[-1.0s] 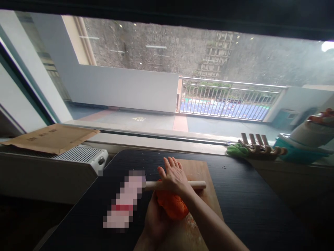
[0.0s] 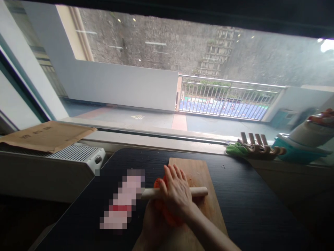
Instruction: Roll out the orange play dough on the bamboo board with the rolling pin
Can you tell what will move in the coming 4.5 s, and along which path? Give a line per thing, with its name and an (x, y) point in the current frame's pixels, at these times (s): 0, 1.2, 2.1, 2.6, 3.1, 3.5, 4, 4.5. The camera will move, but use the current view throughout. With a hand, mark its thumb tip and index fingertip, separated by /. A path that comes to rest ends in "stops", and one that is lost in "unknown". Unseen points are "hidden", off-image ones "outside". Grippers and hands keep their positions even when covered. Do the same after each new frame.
orange play dough: hidden (174, 201) (184, 202) (182, 203) (180, 205) (181, 206) (180, 214) (185, 218)
wooden rolling pin: (174, 192) (174, 176) (165, 174) stops
right hand: (160, 177)/(165, 164) (180, 180)/(176, 174) (186, 175)/(182, 181) (185, 186)/(179, 187) (192, 183)/(183, 192) (189, 194)/(185, 178) (196, 211)/(194, 199) (207, 210)/(201, 206)

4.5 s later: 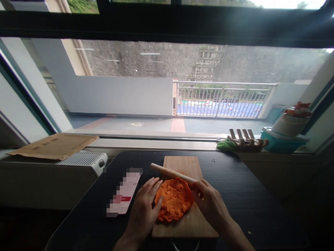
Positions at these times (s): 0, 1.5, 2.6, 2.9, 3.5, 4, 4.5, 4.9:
wooden rolling pin: (176, 175) (176, 174) (169, 191) (168, 183) (174, 198) (171, 193) (169, 188) (168, 182)
left hand: (163, 198)/(164, 184) (167, 198)/(170, 188) (156, 196)/(159, 183) (155, 188)/(156, 178) (163, 204)/(165, 187) (161, 202)/(163, 186) (159, 197)/(159, 183) (146, 171)/(151, 170)
right hand: (194, 194)/(189, 192) (191, 181)/(187, 180) (175, 181)/(174, 170) (172, 175)/(173, 166) (184, 196)/(182, 180) (176, 183)/(177, 171) (169, 179)/(170, 169) (183, 182)/(179, 178)

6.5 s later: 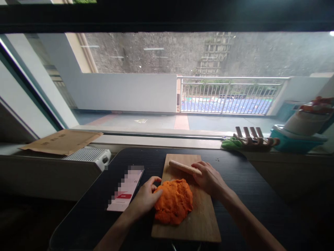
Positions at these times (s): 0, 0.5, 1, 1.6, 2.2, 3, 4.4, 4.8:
wooden rolling pin: (190, 170) (187, 181) (177, 179) (178, 181) (175, 171) (177, 177) (177, 199) (178, 195)
left hand: (164, 188)/(164, 182) (156, 177)/(158, 170) (164, 174)/(163, 166) (166, 173)/(164, 165) (163, 164)/(161, 160) (167, 180)/(164, 172) (169, 198)/(171, 178) (171, 188)/(173, 174)
right hand: (195, 176)/(190, 170) (198, 184)/(191, 183) (177, 171)/(179, 163) (177, 173)/(178, 164) (181, 163)/(184, 157) (186, 185)/(187, 174) (189, 214)/(187, 193) (185, 219)/(185, 194)

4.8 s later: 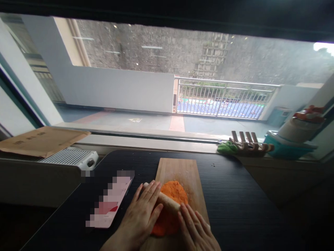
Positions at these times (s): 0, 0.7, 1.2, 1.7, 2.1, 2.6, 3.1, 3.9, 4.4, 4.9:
orange play dough: (169, 208) (169, 208) (169, 208) (166, 204) (172, 203) (165, 195) (170, 209) (169, 207) stops
wooden rolling pin: (172, 204) (182, 191) (182, 178) (194, 173) (194, 175) (190, 173) (181, 193) (174, 185) (175, 181) (176, 187)
left hand: (165, 196)/(167, 179) (171, 181)/(171, 170) (163, 168)/(165, 168) (171, 181)/(169, 176) (177, 182)/(174, 182) (153, 183)/(150, 175) (152, 193)/(150, 182) (168, 177)/(166, 167) (167, 175)/(165, 166) (167, 179)/(164, 168)
right hand: (179, 232)/(180, 203) (184, 201)/(189, 184) (190, 182)/(189, 173) (199, 180)/(198, 181) (199, 184)/(197, 180) (199, 184)/(197, 183) (197, 200)/(193, 197) (184, 186)/(187, 173) (183, 180)/(186, 169) (181, 187)/(184, 172)

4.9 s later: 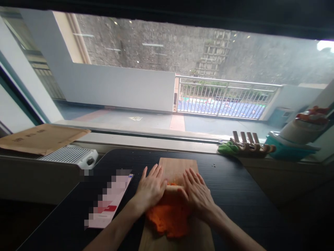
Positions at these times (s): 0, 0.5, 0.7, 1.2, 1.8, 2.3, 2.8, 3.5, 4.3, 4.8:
wooden rolling pin: (176, 190) (176, 202) (172, 184) (174, 177) (189, 175) (189, 191) (189, 191) (189, 191) (189, 198) (190, 194)
left hand: (166, 180)/(164, 169) (166, 186)/(163, 172) (166, 175)/(163, 165) (165, 164)/(160, 157) (160, 193)/(157, 192) (160, 189)/(163, 183) (170, 184)/(171, 188) (171, 183)/(173, 193) (164, 164)/(167, 165) (180, 170)/(178, 161)
right hand: (180, 189)/(184, 174) (179, 201)/(181, 180) (179, 182)/(184, 169) (178, 170)/(181, 162) (201, 178)/(195, 175) (177, 186)/(173, 191) (174, 186)/(174, 195) (173, 185)/(180, 197) (205, 202)/(202, 203) (207, 205)/(198, 195)

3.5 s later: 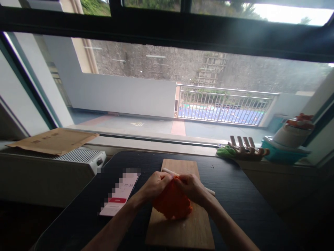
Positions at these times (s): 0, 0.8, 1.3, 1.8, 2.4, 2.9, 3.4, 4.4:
orange play dough: (173, 199) (174, 201) (174, 201) (174, 201) (174, 201) (174, 201) (174, 201) (170, 205)
wooden rolling pin: (188, 181) (189, 187) (190, 187) (193, 185) (193, 196) (194, 192) (199, 176) (195, 187)
left hand: (174, 177)/(176, 186) (167, 164)/(169, 165) (182, 170)/(179, 162) (181, 166)/(179, 158) (177, 179)/(176, 170) (179, 174)/(177, 166) unknown
right hand: (175, 180)/(182, 191) (204, 196)/(201, 197) (205, 200)/(198, 191) (209, 201)/(201, 190) (215, 215)/(203, 197) (208, 211)/(205, 193) (209, 189)/(205, 186) (210, 203)/(205, 198)

